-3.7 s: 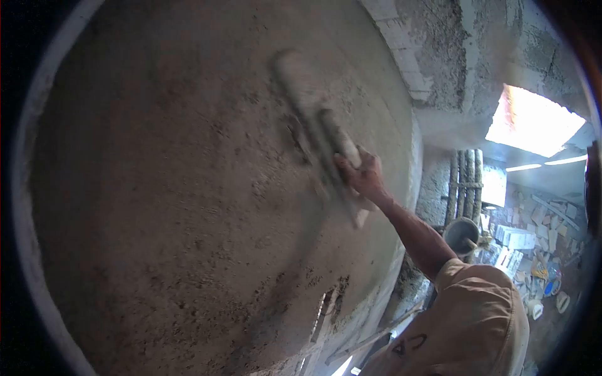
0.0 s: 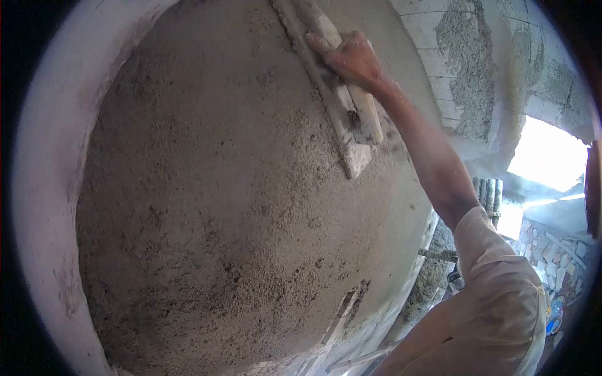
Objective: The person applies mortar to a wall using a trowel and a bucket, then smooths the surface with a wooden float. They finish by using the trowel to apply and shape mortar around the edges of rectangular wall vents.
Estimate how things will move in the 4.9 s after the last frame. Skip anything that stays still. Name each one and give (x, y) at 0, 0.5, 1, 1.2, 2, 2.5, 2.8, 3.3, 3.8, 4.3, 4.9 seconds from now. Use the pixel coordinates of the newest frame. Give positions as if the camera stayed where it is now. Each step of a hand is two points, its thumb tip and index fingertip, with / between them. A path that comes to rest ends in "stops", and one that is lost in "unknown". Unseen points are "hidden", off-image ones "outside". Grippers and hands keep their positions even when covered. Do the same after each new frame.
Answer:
wooden plastering float: hidden (264, 140) (278, 146) (250, 183) (382, 182) (348, 112) (300, 161) (299, 191) (336, 226) (307, 278) (302, 296)

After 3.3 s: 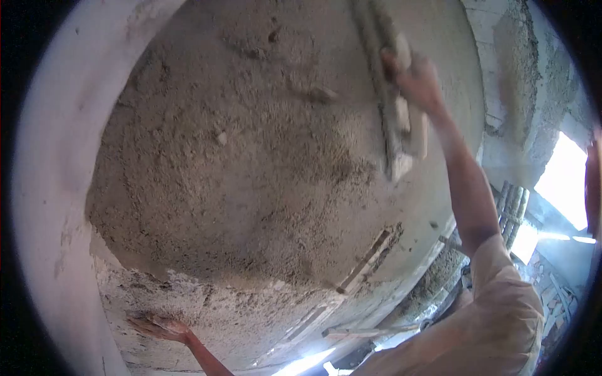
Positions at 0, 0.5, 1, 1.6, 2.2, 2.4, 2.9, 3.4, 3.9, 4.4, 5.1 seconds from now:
wooden plastering float: (390, 70) (404, 130) (360, 186) (350, 205) (347, 215) (286, 232) (265, 240) (365, 113) (261, 178) (296, 177) (226, 215)
right hand: (380, 63)/(391, 64) (402, 131)/(411, 126) (368, 212)/(386, 196) (357, 229)/(371, 217) (339, 240)/(356, 231) (300, 276)/(311, 259) (295, 277)/(308, 256) (362, 91)/(372, 102) (255, 188)/(278, 178) (283, 184)/(306, 169) (248, 260)/(262, 234)

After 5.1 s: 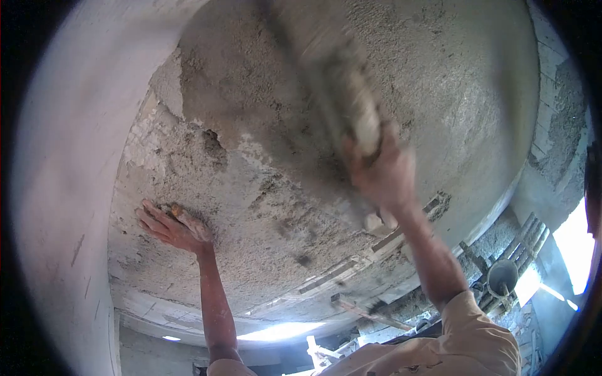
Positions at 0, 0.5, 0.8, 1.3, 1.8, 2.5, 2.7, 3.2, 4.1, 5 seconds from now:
wooden plastering float: (343, 94) (319, 107) (269, 147) (279, 191) (270, 158) (297, 120) (333, 113) (367, 76) (422, 96) (280, 179)
right hand: (350, 146)/(369, 127) (314, 162)/(338, 147) (293, 189)/(315, 162) (308, 223)/(316, 203) (307, 202)/(321, 169) (322, 167)/(344, 139) (339, 155)/(364, 129) (373, 111)/(391, 99) (421, 109)/(430, 111) (310, 214)/(324, 191)

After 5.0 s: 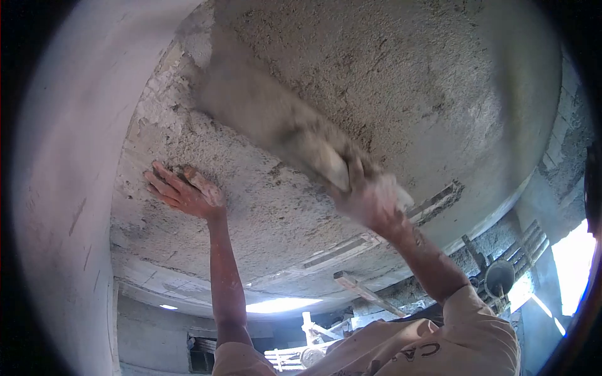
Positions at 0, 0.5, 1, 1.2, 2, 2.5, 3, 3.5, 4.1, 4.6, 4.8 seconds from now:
wooden plastering float: (306, 146) (293, 116) (300, 144) (327, 85) (410, 99) (425, 46) (332, 105) (447, 16) (520, 28) (453, 18) (388, 44)
right hand: (335, 184)/(351, 162) (321, 173)/(342, 142) (321, 185)/(342, 160) (342, 147)/(365, 129) (405, 143)/(421, 138) (431, 78)/(445, 83) (355, 147)/(378, 121) (469, 51)/(474, 49) unknown

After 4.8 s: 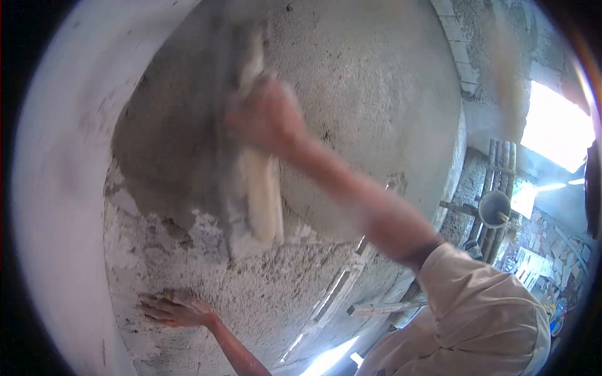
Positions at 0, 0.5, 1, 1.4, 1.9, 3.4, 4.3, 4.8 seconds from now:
wooden plastering float: (249, 122) (258, 105) (227, 156) (253, 135) (402, 192) (309, 276) (302, 247) (308, 243)
left hand: (174, 292)/(142, 298) (173, 292)/(143, 297) (175, 291)/(143, 297) (173, 291)/(143, 297) (176, 289)/(147, 297) (318, 284)/(310, 279) (178, 306)/(147, 301) (180, 307)/(148, 300)
right hand: (233, 103)/(258, 90) (239, 84)/(261, 72) (205, 157)/(232, 151) (240, 142)/(264, 128) (414, 171)/(414, 175) (331, 289)/(324, 270) (311, 258)/(310, 244) (317, 249)/(316, 234)

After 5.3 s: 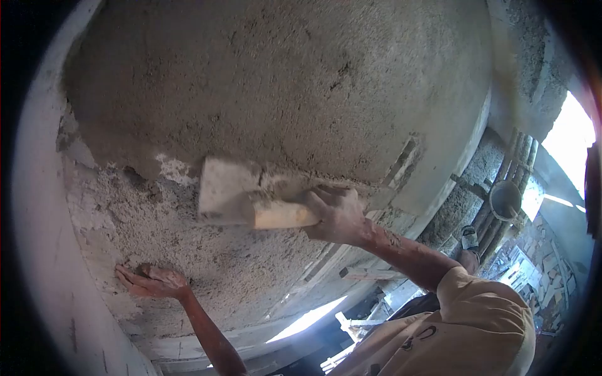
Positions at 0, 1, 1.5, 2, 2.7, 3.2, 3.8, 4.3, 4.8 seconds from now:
wooden plastering float: (287, 202) (373, 135) (399, 120) (413, 25) hidden hidden outside (290, 18) (252, 66)
right hand: (305, 213)/(303, 191) (369, 156)/(374, 150) (391, 117)/(391, 121) outside unknown

